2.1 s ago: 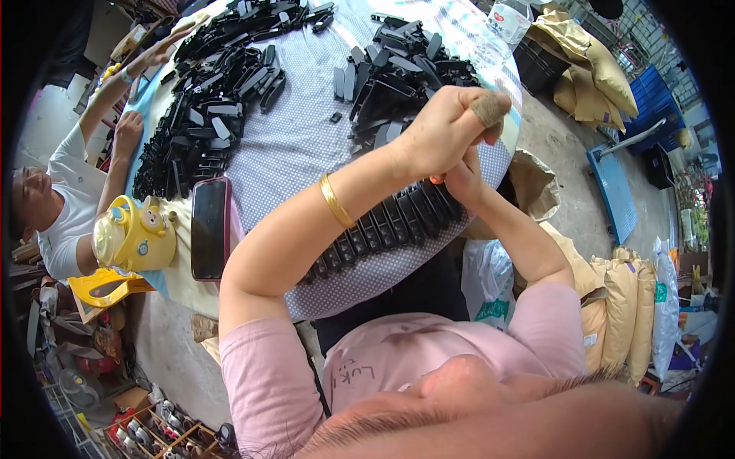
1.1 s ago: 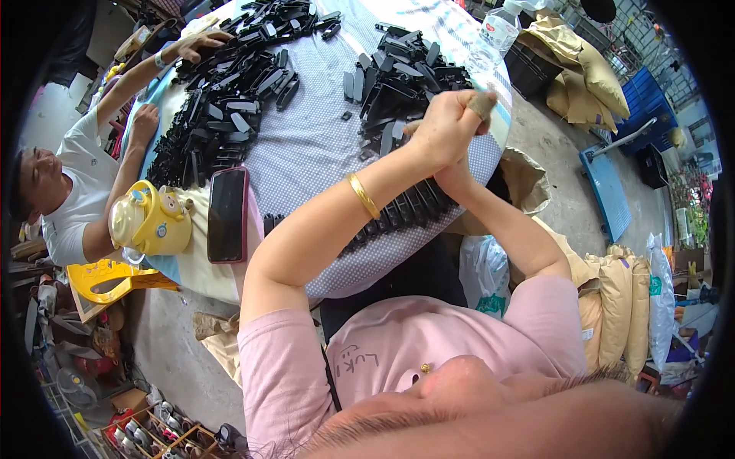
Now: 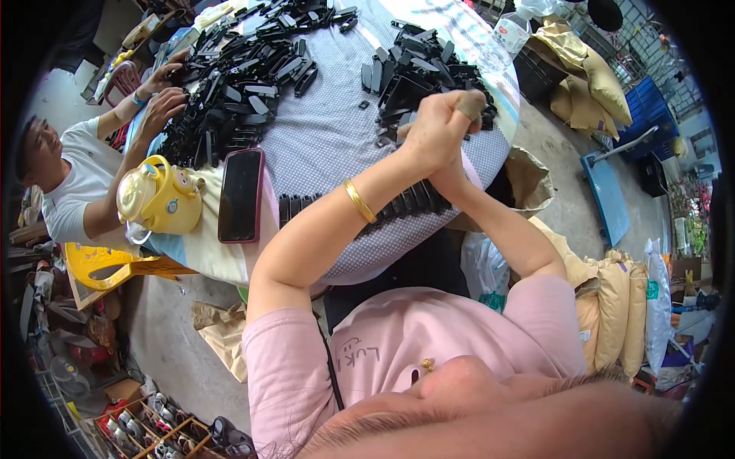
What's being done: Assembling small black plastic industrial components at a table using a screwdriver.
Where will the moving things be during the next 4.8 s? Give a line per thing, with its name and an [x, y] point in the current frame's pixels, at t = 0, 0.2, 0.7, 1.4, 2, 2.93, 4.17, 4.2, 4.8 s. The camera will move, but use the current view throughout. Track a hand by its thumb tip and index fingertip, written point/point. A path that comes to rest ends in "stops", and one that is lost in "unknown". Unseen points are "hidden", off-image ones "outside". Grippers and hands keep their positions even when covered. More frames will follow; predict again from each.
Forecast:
orange-handled screwdriver: [418, 169] [412, 170] [401, 173] [385, 177] [372, 182] [347, 193] [335, 199] [336, 199] [324, 200]
left hand: [477, 89]/[472, 122] [459, 75]/[456, 112] [430, 68]/[436, 107] [414, 76]/[419, 113] [403, 79]/[411, 108] [354, 87]/[372, 112] [326, 89]/[349, 114] [323, 93]/[345, 117] [318, 95]/[340, 118]
right hand: [415, 136]/[409, 122] [402, 131]/[397, 131] [386, 135]/[382, 135] [370, 135]/[369, 138] [362, 135]/[357, 138] [327, 149]/[326, 154] [310, 154]/[315, 157] [309, 156]/[313, 158] [302, 162]/[302, 166]

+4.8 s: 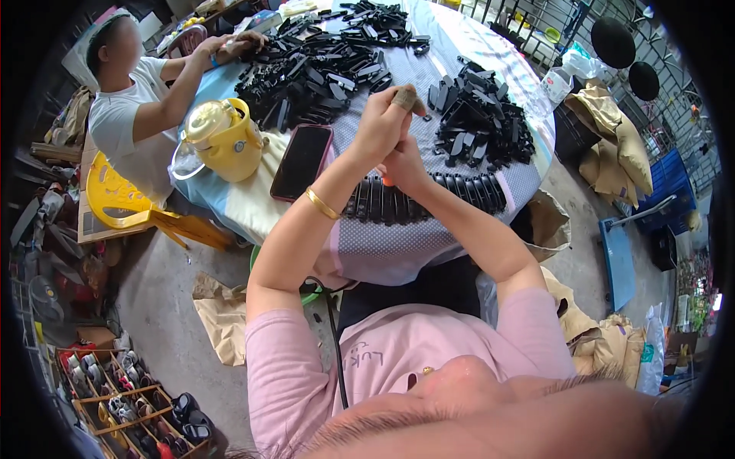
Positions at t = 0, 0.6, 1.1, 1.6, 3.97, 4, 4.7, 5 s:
orange-handled screwdriver: [387, 180] [374, 179] [365, 179] [359, 179] [401, 141] stops
bunch of black plastic parts: [483, 193] [483, 193] [483, 193] [483, 193] [476, 202] [477, 202] [486, 204] [544, 202]
left hand: [409, 91]/[419, 116] [385, 86]/[400, 110] [378, 89]/[391, 108] [362, 89]/[376, 109] [456, 228]/[471, 177] [455, 227]/[471, 176] [456, 225]/[468, 179] [463, 219]/[468, 171]
right hand: [370, 149]/[369, 153] [357, 150]/[357, 151] [350, 150]/[350, 153] [340, 150]/[338, 152] [471, 226]/[483, 194] [471, 225]/[483, 193] [481, 218]/[499, 189] [536, 206]/[556, 195]

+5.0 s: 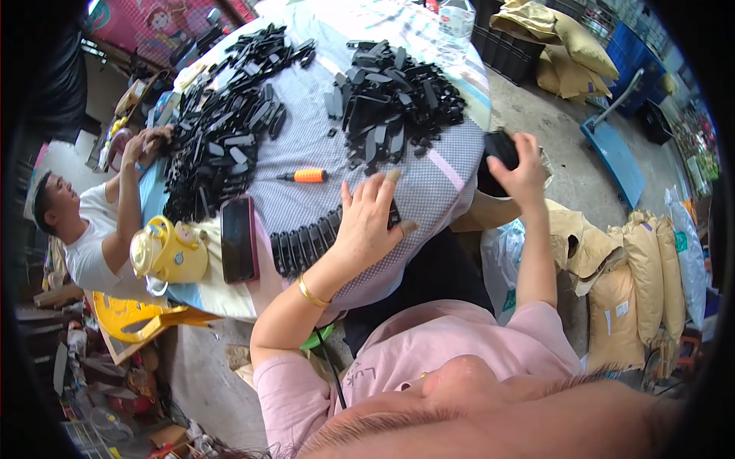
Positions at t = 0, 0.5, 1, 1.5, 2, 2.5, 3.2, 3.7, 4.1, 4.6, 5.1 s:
bunch of black plastic parts: [335, 227] [360, 220] [369, 220] [373, 214] [361, 207] [476, 136] hidden hidden hidden hidden hidden
bunch of black plastic parts: [312, 244] [329, 237] [344, 226] [351, 222] [308, 217] [347, 221] hidden hidden hidden hidden hidden
small bunch of black plastic parts: [284, 254] [284, 254] [284, 254] [284, 254] [284, 254] [284, 254] [284, 254] [291, 246] [334, 228] [511, 153] hidden
left hand: [408, 222]/[389, 171] [348, 271]/[317, 211] [366, 250]/[345, 202] [361, 238]/[346, 193] [324, 212]/[301, 179] [358, 174]/[363, 158] [514, 140]/[494, 130] [296, 254]/[264, 229] [329, 228]/[323, 211] [508, 152]/[505, 142] [385, 152]/[373, 135]
right hand: [490, 163]/[508, 139] [378, 258]/[364, 199] [379, 237]/[366, 210] [381, 229]/[377, 209] [368, 224]/[366, 204] [467, 150]/[471, 133] [534, 163]/[527, 162] [353, 262]/[338, 215] [342, 257]/[329, 211] [505, 166]/[510, 143] [450, 151]/[448, 140]

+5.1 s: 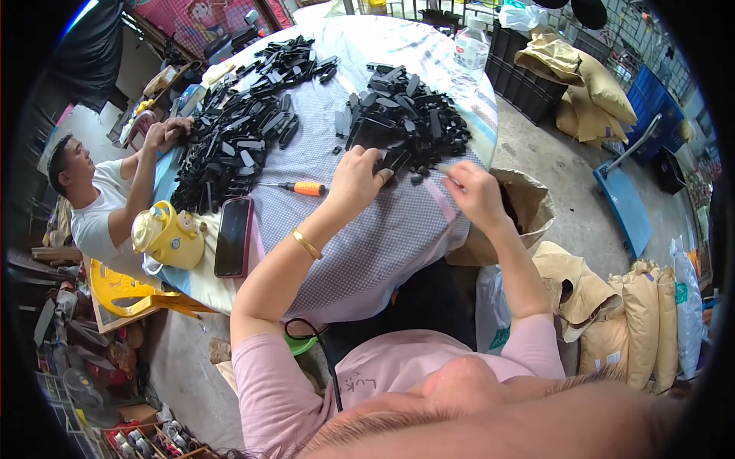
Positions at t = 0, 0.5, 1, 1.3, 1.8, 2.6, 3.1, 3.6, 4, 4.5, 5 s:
long black plastic part: hidden hidden [344, 166] [358, 180] [358, 175] [348, 186] [345, 197] [355, 199] [370, 218] [365, 226] [365, 226]
long black plastic part: hidden hidden hidden hidden hidden hidden hidden hidden [375, 177] [367, 161] [365, 184]
left hand: [385, 175]/[376, 157] [352, 173]/[353, 151] [339, 167]/[343, 148] [356, 188]/[361, 165] [353, 176]/[363, 168] [353, 177]/[363, 157] [362, 180]/[373, 166] [365, 177]/[376, 172] [377, 188]/[364, 174] [363, 172]/[362, 165] [366, 184]/[367, 172]
right hand: [448, 181]/[447, 171] [431, 173]/[424, 163] [405, 186]/[401, 179] [390, 193]/[383, 184] [393, 174]/[392, 164] [388, 170]/[387, 163] [377, 180]/[377, 173] [373, 211]/[375, 193] [382, 226]/[384, 203] [422, 181]/[425, 177] [403, 179]/[401, 169]

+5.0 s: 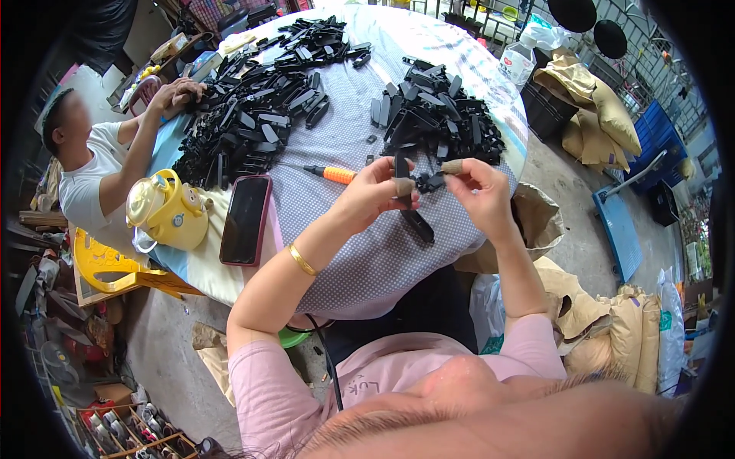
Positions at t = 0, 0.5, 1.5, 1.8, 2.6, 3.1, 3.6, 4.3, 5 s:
long black plastic part: [402, 180] [401, 182] [425, 185] [433, 216] [428, 225] stops
long black plastic part: [440, 173] [440, 173] [440, 173] [440, 173] [424, 172] [377, 180] [389, 178] [397, 184] [422, 179]
left hand: [408, 180]/[407, 168] [401, 177]/[411, 158] [409, 180]/[415, 161] [397, 219]/[403, 196] [394, 163]/[404, 169] [378, 157]/[389, 154] [388, 161]/[394, 154] [387, 160]/[405, 154] [410, 167]/[421, 156]
right hand: [446, 180]/[445, 170] [421, 171]/[426, 168] [427, 200]/[432, 179] [433, 224]/[435, 208] [435, 186]/[432, 168] [424, 176]/[417, 170] [439, 183]/[430, 175] [412, 169]/[413, 160] [421, 192]/[424, 174]

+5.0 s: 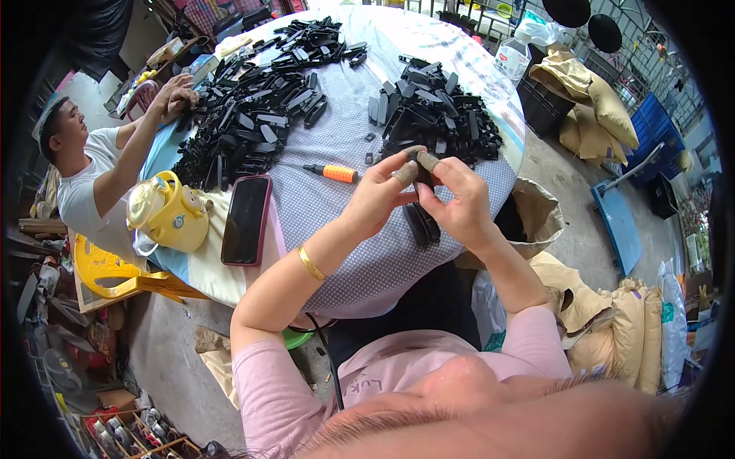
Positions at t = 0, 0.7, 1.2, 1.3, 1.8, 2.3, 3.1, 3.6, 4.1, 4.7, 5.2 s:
long black plastic part: [421, 174] [441, 214] stops
long black plastic part: hidden hidden [386, 127] [381, 142] [408, 161] [408, 162] [451, 203] [451, 207] [451, 207] [451, 207] hidden
long black plastic part: hidden hidden hidden hidden hidden hidden hidden [386, 139] [403, 140] [410, 160] [410, 157]
left hand: [409, 163]/[420, 153] [416, 152]/[407, 140] [391, 135]/[375, 120] [395, 150]/[382, 139] [402, 156]/[411, 140] [406, 160]/[412, 142] [402, 145]/[396, 131] [374, 145]/[372, 126] [395, 145]/[404, 145] [405, 157]/[416, 141] [405, 156]/[413, 137]
right hand: [421, 187]/[423, 169] [419, 177]/[423, 168] [429, 156]/[431, 149] [432, 153]/[430, 145] [425, 150]/[429, 146] [420, 165]/[417, 152] [444, 190]/[444, 180] [415, 167]/[420, 158] [412, 147]/[413, 141] [425, 146]/[428, 140] [413, 166]/[417, 149]

